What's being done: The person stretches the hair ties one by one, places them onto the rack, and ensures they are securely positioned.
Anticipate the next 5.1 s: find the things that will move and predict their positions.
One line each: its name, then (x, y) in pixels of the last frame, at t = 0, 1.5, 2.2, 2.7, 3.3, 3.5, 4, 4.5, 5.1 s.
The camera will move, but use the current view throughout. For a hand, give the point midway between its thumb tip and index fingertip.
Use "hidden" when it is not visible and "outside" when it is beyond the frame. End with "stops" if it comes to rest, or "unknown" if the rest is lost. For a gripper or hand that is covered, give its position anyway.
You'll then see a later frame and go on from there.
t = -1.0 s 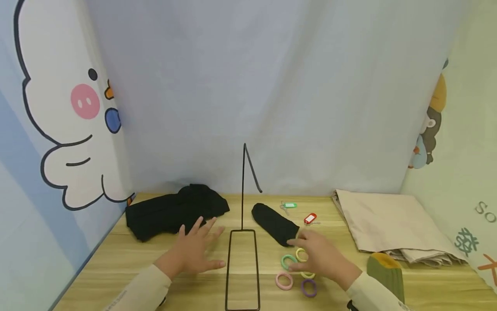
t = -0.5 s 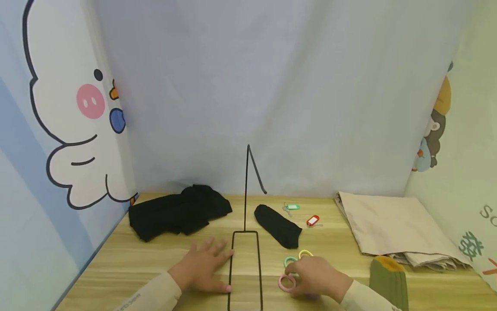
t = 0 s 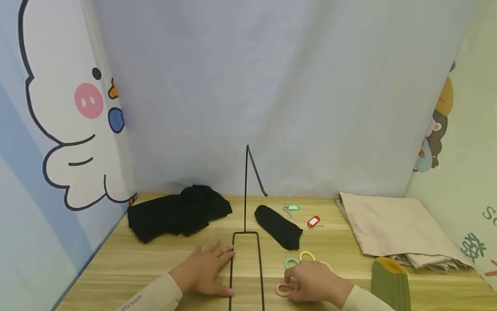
pink hair tie: (286, 289) (263, 177) (257, 177) stops
green hair tie: (293, 265) (293, 265) (293, 265) (293, 265) (290, 272) (285, 275) (266, 266) (269, 241) (259, 181)
right hand: (281, 283) (262, 178) (277, 229) (289, 262) (284, 267) (279, 268) (262, 260) (267, 232) (256, 180)

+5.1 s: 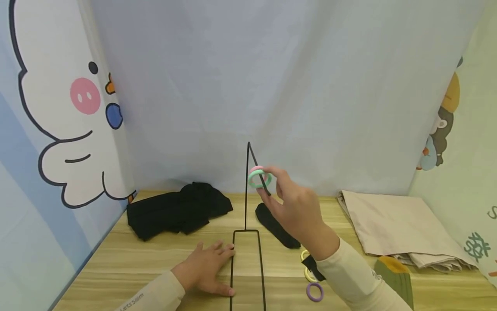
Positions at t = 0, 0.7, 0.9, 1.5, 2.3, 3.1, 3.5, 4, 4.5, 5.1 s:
yellow hair tie: (308, 257) (308, 257) (308, 257) (308, 257) (304, 253) (277, 238) (274, 218) (259, 181) stops
right hand: (258, 179) (284, 201) (291, 217) (307, 250) (299, 251) (274, 235) (275, 215) (264, 184) (267, 205) (290, 240)

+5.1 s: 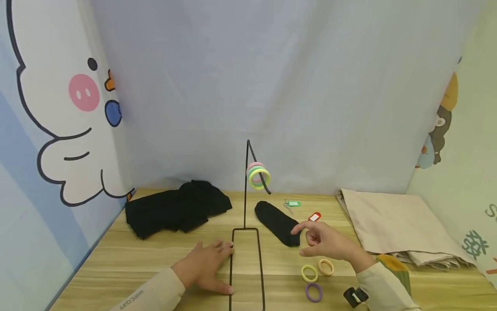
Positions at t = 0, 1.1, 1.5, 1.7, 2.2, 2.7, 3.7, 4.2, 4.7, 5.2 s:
yellow hair tie: (309, 273) (306, 272) (296, 272) (288, 270) (272, 237) (266, 192) (261, 188) stops
right hand: (290, 239) (302, 265) (291, 265) (282, 261) (268, 231) (265, 193) (277, 207) (290, 226) (302, 240) (314, 258)

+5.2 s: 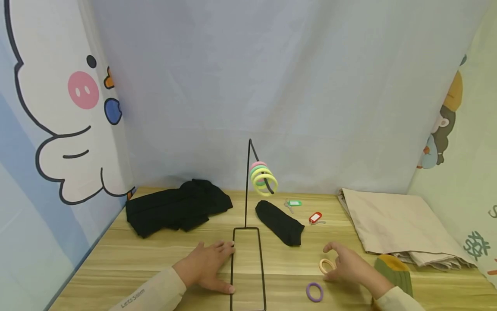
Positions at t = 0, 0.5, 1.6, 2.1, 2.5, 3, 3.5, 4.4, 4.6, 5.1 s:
peach hair tie: (327, 267) (327, 267) (300, 269) (287, 260) (283, 231) (274, 195) (264, 187) stops
right hand: (315, 258) (317, 265) (290, 265) (278, 257) (277, 230) (271, 196) (266, 191) (283, 224) (289, 234) (294, 260)

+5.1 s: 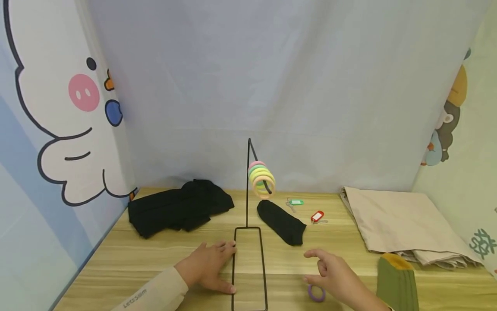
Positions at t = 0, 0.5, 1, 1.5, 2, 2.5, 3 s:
purple hair tie: (316, 292) (317, 291) (315, 291) (307, 285) (293, 275) (284, 261) (276, 247)
right hand: (296, 260) (309, 287) (306, 285) (300, 280) (286, 269) (277, 255) (272, 243)

